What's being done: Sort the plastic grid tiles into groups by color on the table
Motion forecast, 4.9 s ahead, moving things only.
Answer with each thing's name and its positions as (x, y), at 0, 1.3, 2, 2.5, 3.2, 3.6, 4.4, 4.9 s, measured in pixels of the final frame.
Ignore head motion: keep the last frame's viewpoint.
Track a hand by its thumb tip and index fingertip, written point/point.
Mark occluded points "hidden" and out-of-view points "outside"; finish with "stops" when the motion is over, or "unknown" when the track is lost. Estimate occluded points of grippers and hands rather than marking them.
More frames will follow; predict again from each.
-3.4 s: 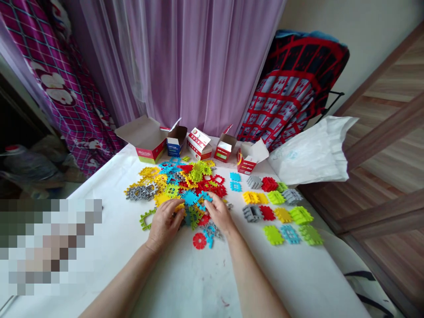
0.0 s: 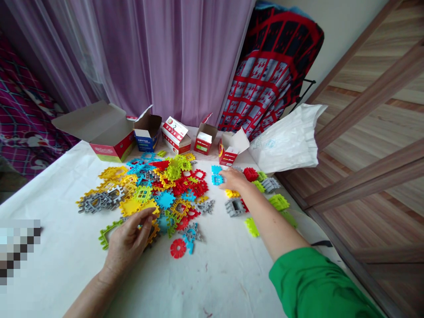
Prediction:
solid blue tile: (164, 200) (164, 200) (171, 193) (175, 211) (199, 189) (216, 169) stops
left hand: (151, 221)/(153, 212) (140, 213)/(144, 208) stops
right hand: (220, 187)/(219, 176) (173, 198)/(178, 197) (179, 197)/(175, 195) (182, 214)/(185, 206) (200, 195)/(206, 189) (215, 169)/(222, 168) (214, 171)/(223, 170) (216, 168)/(224, 168)

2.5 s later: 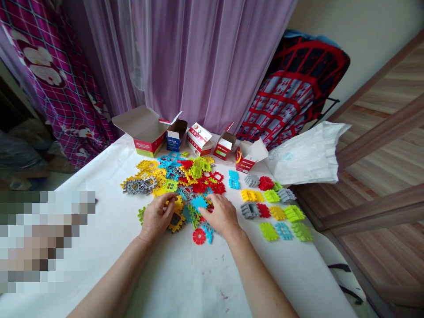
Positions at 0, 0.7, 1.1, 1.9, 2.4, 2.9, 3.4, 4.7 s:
solid blue tile: (199, 203) (220, 187) (234, 173) stops
yellow square frame tile: (203, 203) (203, 203) (203, 203) (203, 203) (203, 203) (203, 203) (203, 203) (214, 199)
left hand: (173, 200)/(177, 196) (173, 200)/(176, 196) (173, 199)/(176, 196) (173, 199)/(175, 196) (173, 198)/(175, 196) (174, 199)/(175, 196) (176, 206)/(179, 203) (185, 231)/(190, 226)
right hand: (204, 207)/(206, 201) (220, 193)/(225, 189) (233, 172)/(240, 173) (232, 175)/(239, 175) (234, 172)/(241, 173) (237, 184)/(236, 188) (215, 211)/(212, 213) (213, 208)/(210, 209)

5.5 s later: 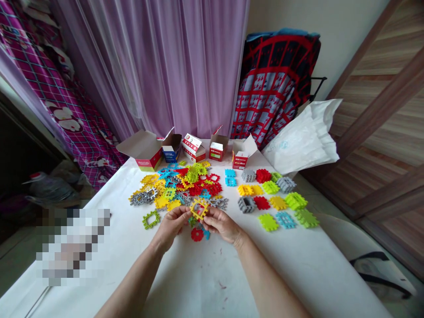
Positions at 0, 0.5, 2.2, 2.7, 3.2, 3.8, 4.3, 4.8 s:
yellow square frame tile: (199, 209) (200, 214) (298, 210) (302, 207) (299, 196) (230, 187) (229, 190) (226, 190)
left hand: (193, 211)/(191, 213) (195, 213)/(191, 215) (163, 202)/(163, 200) unknown
right hand: (203, 218)/(201, 215) (208, 223)/(199, 202) (303, 220)/(299, 202) (303, 216)/(300, 200) (300, 204)/(303, 190) (229, 196)/(231, 183) (243, 178)/(241, 170) (229, 194)/(229, 195)

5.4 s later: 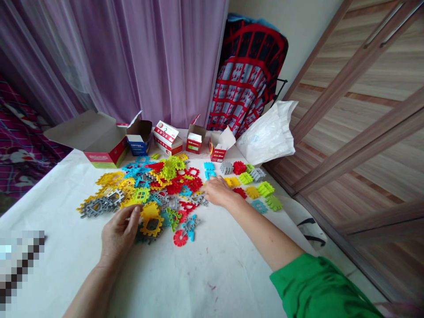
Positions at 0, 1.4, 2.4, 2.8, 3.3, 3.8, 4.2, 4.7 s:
yellow tile with rounded opening: hidden (165, 181) (177, 204) (178, 205) (178, 204) (184, 189) (184, 189) (228, 176)
right hand: (205, 196)/(203, 195) (172, 180)/(172, 184) (177, 213)/(186, 202) (179, 203)/(184, 200) (181, 210)/(180, 198) (188, 195)/(187, 184) (185, 197)/(184, 186) (232, 182)/(225, 171)

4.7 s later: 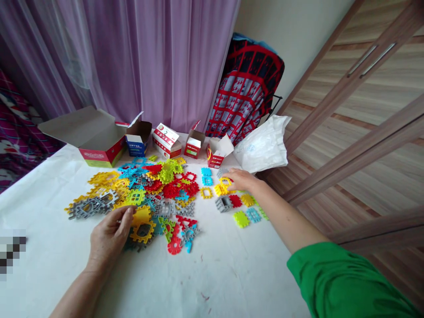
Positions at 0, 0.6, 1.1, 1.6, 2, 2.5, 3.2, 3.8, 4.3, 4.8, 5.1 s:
right hand: (229, 189)/(223, 177) (226, 195)/(220, 185) (228, 195)/(220, 186) (226, 195)/(219, 186) (228, 195)/(220, 185) (233, 180)/(228, 180) (186, 216)/(181, 218) (189, 214)/(183, 214) (193, 212)/(188, 211) (229, 193)/(221, 182) (226, 196)/(219, 186)

